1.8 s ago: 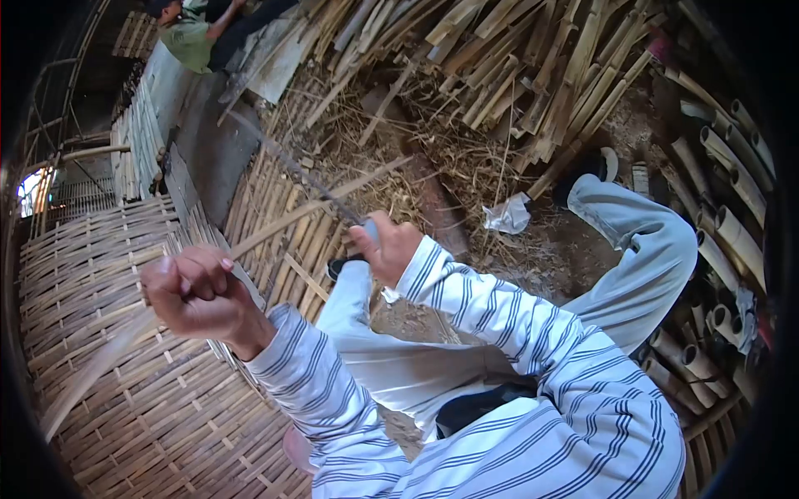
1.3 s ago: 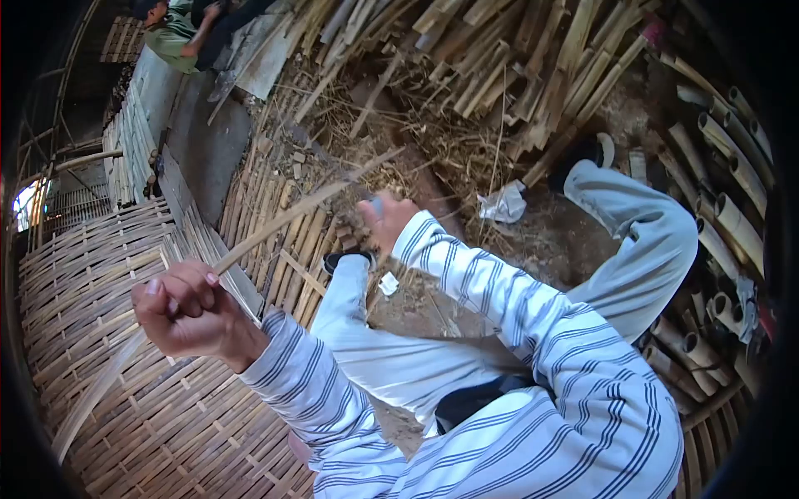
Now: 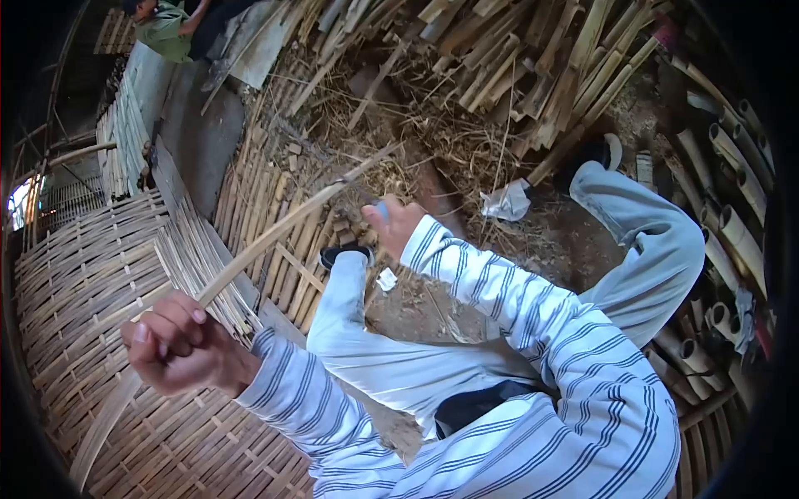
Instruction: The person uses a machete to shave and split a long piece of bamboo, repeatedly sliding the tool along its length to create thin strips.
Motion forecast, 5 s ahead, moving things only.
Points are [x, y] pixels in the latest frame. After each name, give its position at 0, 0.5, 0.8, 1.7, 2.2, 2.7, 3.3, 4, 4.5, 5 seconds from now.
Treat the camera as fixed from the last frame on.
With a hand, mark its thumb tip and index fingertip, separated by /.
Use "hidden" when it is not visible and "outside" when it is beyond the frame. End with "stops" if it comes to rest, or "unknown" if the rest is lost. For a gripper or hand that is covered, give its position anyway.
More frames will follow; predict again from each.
machete with blue handle: [340, 178] [302, 176] [316, 184] [357, 181] [370, 168] [397, 142] [398, 156] [400, 173] [376, 172] [379, 172]
long pale bamboo strip: [237, 266] [251, 251] [243, 264] [264, 266] [260, 264] [261, 250] [250, 269] [255, 257] [257, 265] [263, 257]
left hand: [137, 329]/[164, 354] [142, 337]/[163, 355] [149, 345]/[167, 360] [160, 355]/[177, 371] [158, 354]/[175, 370] [153, 349]/[169, 365] [137, 348]/[161, 358] [116, 325]/[147, 354] [144, 352]/[163, 369] [143, 348]/[162, 366]
right hand: [370, 212]/[387, 210] [366, 213]/[383, 216] [360, 213]/[377, 209] [378, 215]/[392, 208] [389, 196]/[403, 193] [407, 184]/[415, 176] [417, 191]/[433, 188] [411, 204]/[421, 198] [404, 203]/[416, 197] [403, 202]/[413, 198]

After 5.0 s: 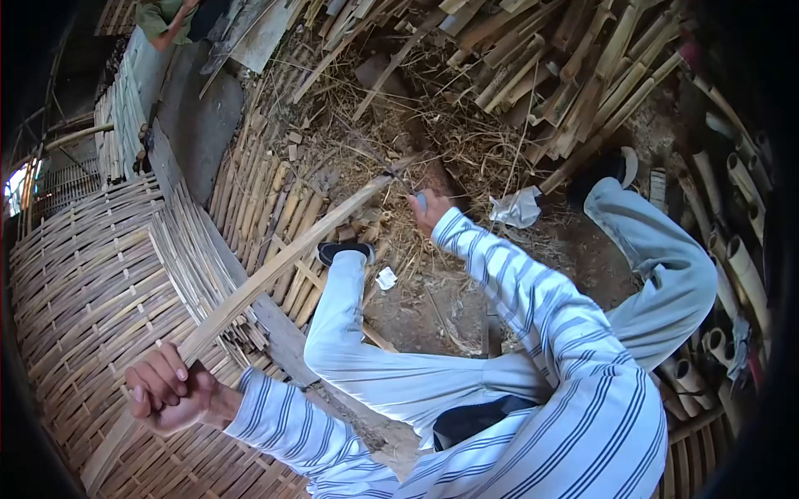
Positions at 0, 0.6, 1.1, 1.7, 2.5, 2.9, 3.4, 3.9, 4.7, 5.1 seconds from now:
machete with blue handle: [387, 172] [386, 174] [350, 165] [397, 169] [383, 175] [363, 167] [418, 151] [442, 141] [374, 191] [357, 176]
long pale bamboo strip: [260, 281] [265, 264] [265, 261] [265, 254] [261, 260] [265, 271] [252, 261] [229, 310] [221, 333] [225, 317]
left hand: [135, 389]/[157, 403] [128, 372]/[147, 389] [126, 373]/[147, 390] [121, 360]/[140, 378] [125, 367]/[145, 385] [133, 375]/[152, 392] [119, 357]/[138, 376] [136, 379]/[142, 369] [128, 409]/[150, 415] [132, 399]/[152, 409]
right hand: [411, 206]/[421, 202] [410, 205]/[419, 200] [388, 211]/[401, 207] [415, 195]/[424, 189] [412, 203]/[421, 197] [407, 209]/[418, 203] [427, 185]/[437, 184] [463, 174]/[474, 182] [397, 222]/[411, 217] [388, 219]/[402, 216]

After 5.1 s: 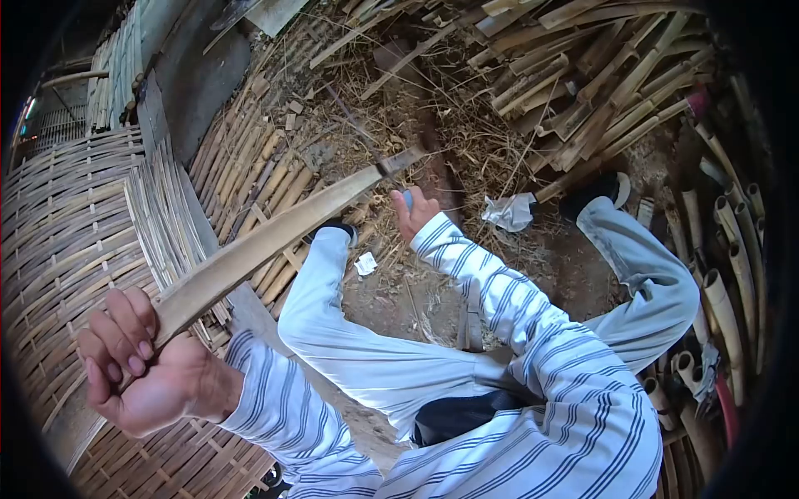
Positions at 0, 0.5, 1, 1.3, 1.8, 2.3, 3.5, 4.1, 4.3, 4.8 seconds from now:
machete with blue handle: [372, 147] [393, 157] [384, 166] [392, 164] [374, 165] [390, 160] [427, 150] [463, 132] [517, 120] [563, 131]
long pale bamboo strip: [231, 264] [232, 272] [234, 264] [230, 266] [240, 271] [236, 269] [255, 236] [176, 233] [181, 228] [202, 358]
left hand: [94, 365]/[118, 381] [97, 371]/[121, 387] [95, 372]/[118, 382] [97, 368]/[120, 378] [113, 386]/[135, 392] [107, 384]/[130, 390] [88, 351]/[109, 359] [152, 263]/[138, 250] [163, 265]/[158, 253] [201, 415]/[199, 412]
right hand: [397, 196]/[410, 196] [410, 193]/[422, 193] [401, 196]/[414, 196] [400, 193]/[412, 192] [398, 204]/[412, 201] [402, 201]/[415, 197] [444, 186]/[456, 185] [490, 169]/[501, 185] [559, 168]/[553, 200] [594, 168]/[581, 194]

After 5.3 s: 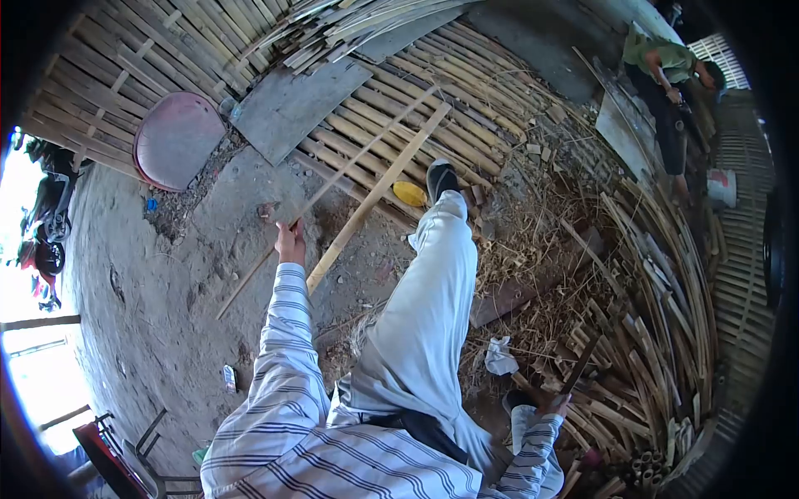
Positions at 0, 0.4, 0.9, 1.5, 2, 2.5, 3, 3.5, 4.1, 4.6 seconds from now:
machete with blue handle: [579, 367] [567, 372] [564, 353] [565, 350] [567, 346] [565, 338] [601, 369] [572, 384] [568, 386] [568, 379]
long pale bamboo strip: [327, 187] [350, 197] [362, 202] [361, 183] [364, 180] [372, 184] stops
left hand: [277, 219]/[288, 216] [315, 222]/[321, 226] [328, 221]/[335, 225] [331, 239]/[320, 233] [321, 230]/[319, 220] [335, 234]/[333, 233] [383, 187]/[382, 179] [669, 302]/[670, 290] [625, 302]/[632, 291] [618, 285]/[618, 282]
right hand: [572, 392]/[555, 398] [554, 399]/[549, 404] [561, 384]/[543, 399] [562, 385]/[543, 393] [566, 379]/[546, 391] [563, 372]/[544, 382] [582, 401]/[568, 406] [546, 409]/[547, 405] [544, 420]/[541, 418] [546, 416]/[543, 415]

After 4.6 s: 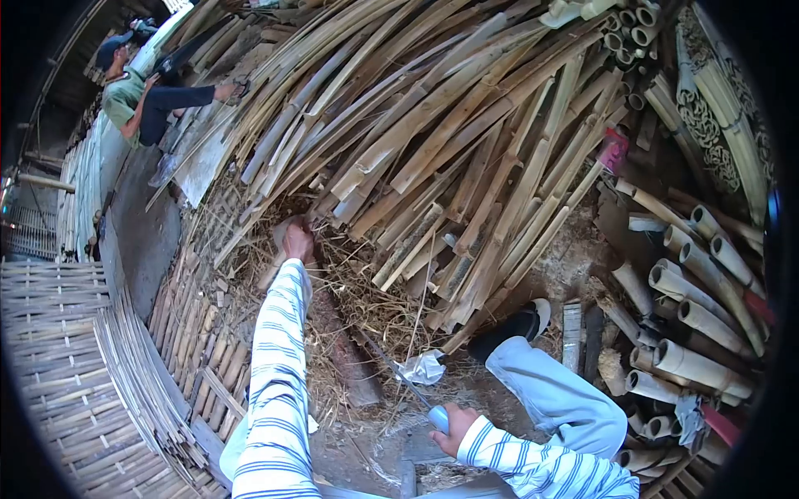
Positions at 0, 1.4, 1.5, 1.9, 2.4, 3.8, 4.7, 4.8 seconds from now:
machete with blue handle: [399, 372] [640, 317] [629, 340] [533, 342] [417, 332] [360, 429] [350, 389] [341, 385]
bamboo strip with dark node: [297, 235] [462, 339] [422, 326] [388, 336] [319, 394] [196, 469] [160, 488] [159, 485]
left hand: [307, 223]/[306, 219] [339, 433]/[332, 438] [299, 410]/[276, 406] [308, 408]/[292, 389] [178, 490]/[189, 485] unknown
right hand: [433, 435]/[449, 413] [515, 392]/[509, 356] [466, 394]/[460, 363] [339, 432]/[339, 413] [390, 387]/[383, 370] [379, 455]/[392, 459] [377, 434]/[387, 413] [377, 433]/[387, 406]

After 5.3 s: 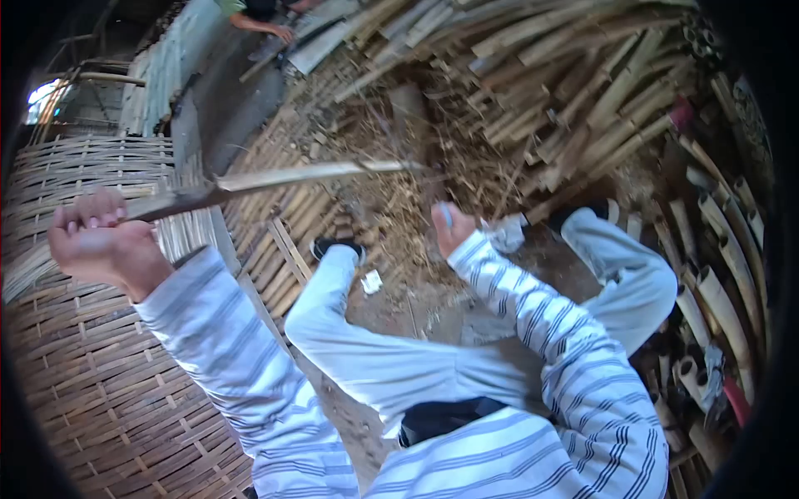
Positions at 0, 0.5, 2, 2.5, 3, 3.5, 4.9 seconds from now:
machete with blue handle: [418, 175] [369, 168] [410, 182] [395, 177] [333, 166] [400, 195] [407, 174]
bamboo strip with dark node: [237, 183] [223, 172] [245, 191] [245, 186] [244, 193] [251, 192] [256, 193]
left hand: [65, 207]/[79, 233] [62, 199]/[77, 228] [71, 216]/[80, 246] [75, 211]/[81, 242] [79, 227]/[87, 255] [76, 221]/[85, 256] [70, 237]/[83, 267]
right hand: [436, 212]/[439, 212] [419, 219]/[428, 224] [426, 216]/[432, 221] [414, 211]/[418, 214] [395, 218]/[398, 221] [413, 220]/[419, 221] [420, 202]/[421, 207]

